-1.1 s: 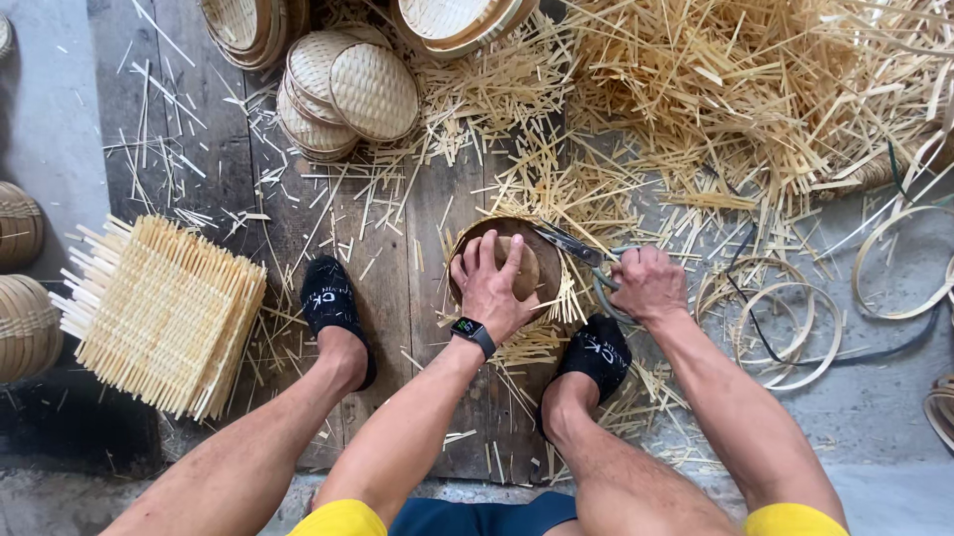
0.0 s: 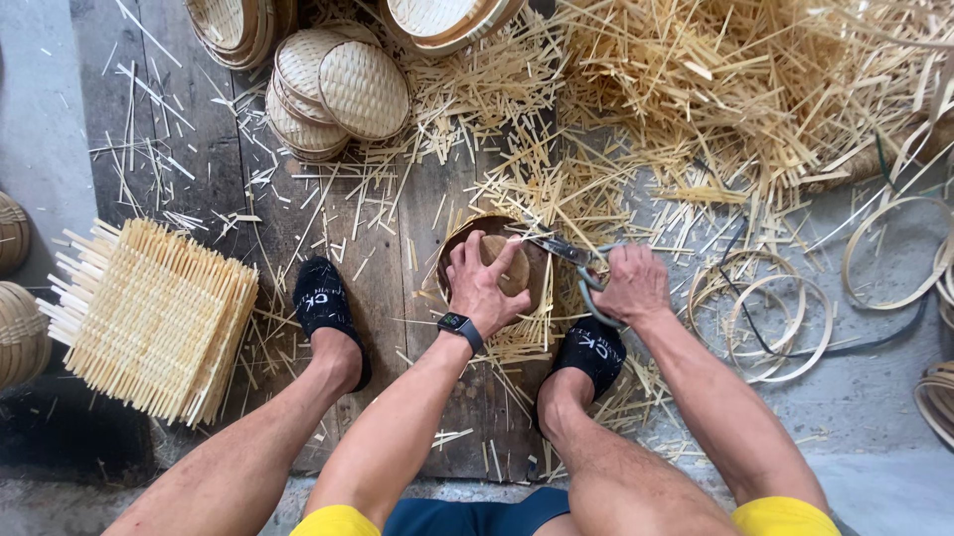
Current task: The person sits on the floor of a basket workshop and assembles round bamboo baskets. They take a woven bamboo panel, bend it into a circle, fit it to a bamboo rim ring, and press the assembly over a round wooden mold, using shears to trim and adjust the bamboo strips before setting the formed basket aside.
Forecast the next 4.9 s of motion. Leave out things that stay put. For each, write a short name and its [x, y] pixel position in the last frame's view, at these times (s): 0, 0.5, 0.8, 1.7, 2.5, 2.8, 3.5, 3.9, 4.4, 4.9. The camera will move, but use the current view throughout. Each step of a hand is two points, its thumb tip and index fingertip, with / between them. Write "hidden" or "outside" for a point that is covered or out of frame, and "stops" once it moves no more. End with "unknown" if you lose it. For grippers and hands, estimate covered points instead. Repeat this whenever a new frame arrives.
large metal shears: [575, 256] [574, 263] [578, 249] [652, 257] [618, 285] [623, 300] [591, 264] [584, 252] [571, 245] [573, 243]
long thin bamboo strip: hidden hidden hidden hidden [579, 234] [635, 141] [596, 150] [596, 150] hidden hidden
left hand: [524, 298]/[517, 241] [519, 304]/[527, 247] [515, 307]/[528, 249] [519, 306]/[529, 252] [572, 258]/[571, 268] [543, 234]/[472, 171] [528, 300]/[503, 231] [534, 299]/[522, 234] [510, 315]/[532, 256] [519, 315]/[526, 244]
right hand: [584, 277]/[617, 265] [596, 269]/[617, 261] [602, 259]/[615, 255] [629, 286]/[623, 275] [619, 314]/[648, 284] [615, 324]/[647, 317] [594, 287]/[632, 273] [598, 277]/[626, 254] [612, 265]/[623, 250] [607, 255]/[621, 247]

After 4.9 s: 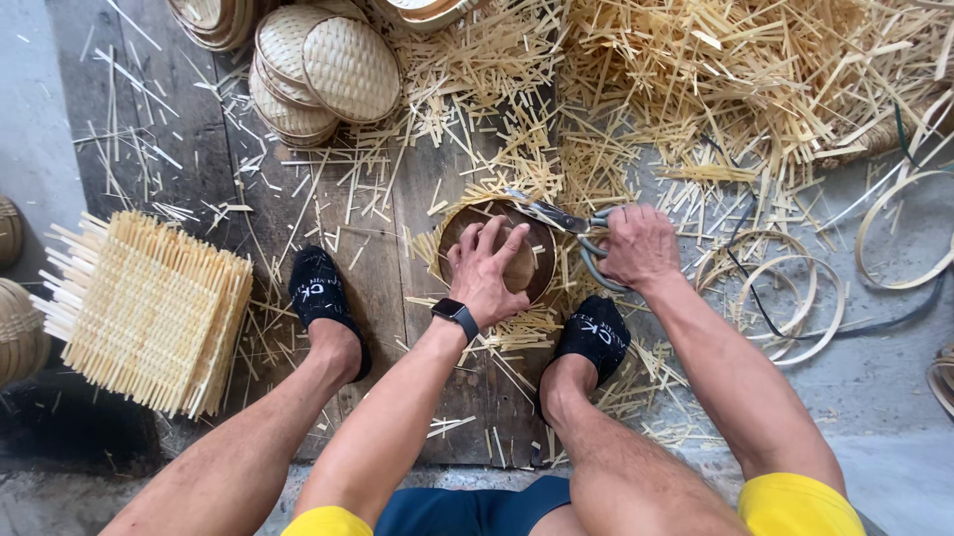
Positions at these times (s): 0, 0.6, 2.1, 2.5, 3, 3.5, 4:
large metal shears: [575, 225] [592, 226] [574, 225] [594, 224] [641, 198] [656, 207] [656, 207]
round bamboo basket with wooden mold: [496, 255] [495, 253] [502, 260] [497, 258] [502, 264] [518, 274] [514, 269]
left hand: [520, 300]/[525, 226] [509, 302]/[526, 233] [499, 308]/[537, 261] [512, 301]/[521, 231] [512, 249]/[488, 198] [526, 210]/[513, 208] [473, 246]/[465, 241]
right hand: [611, 236]/[625, 228] [620, 237]/[630, 233] [598, 249]/[625, 220] [608, 245]/[636, 231] [645, 236]/[670, 226] [557, 258]/[562, 260] [560, 281]/[558, 283]

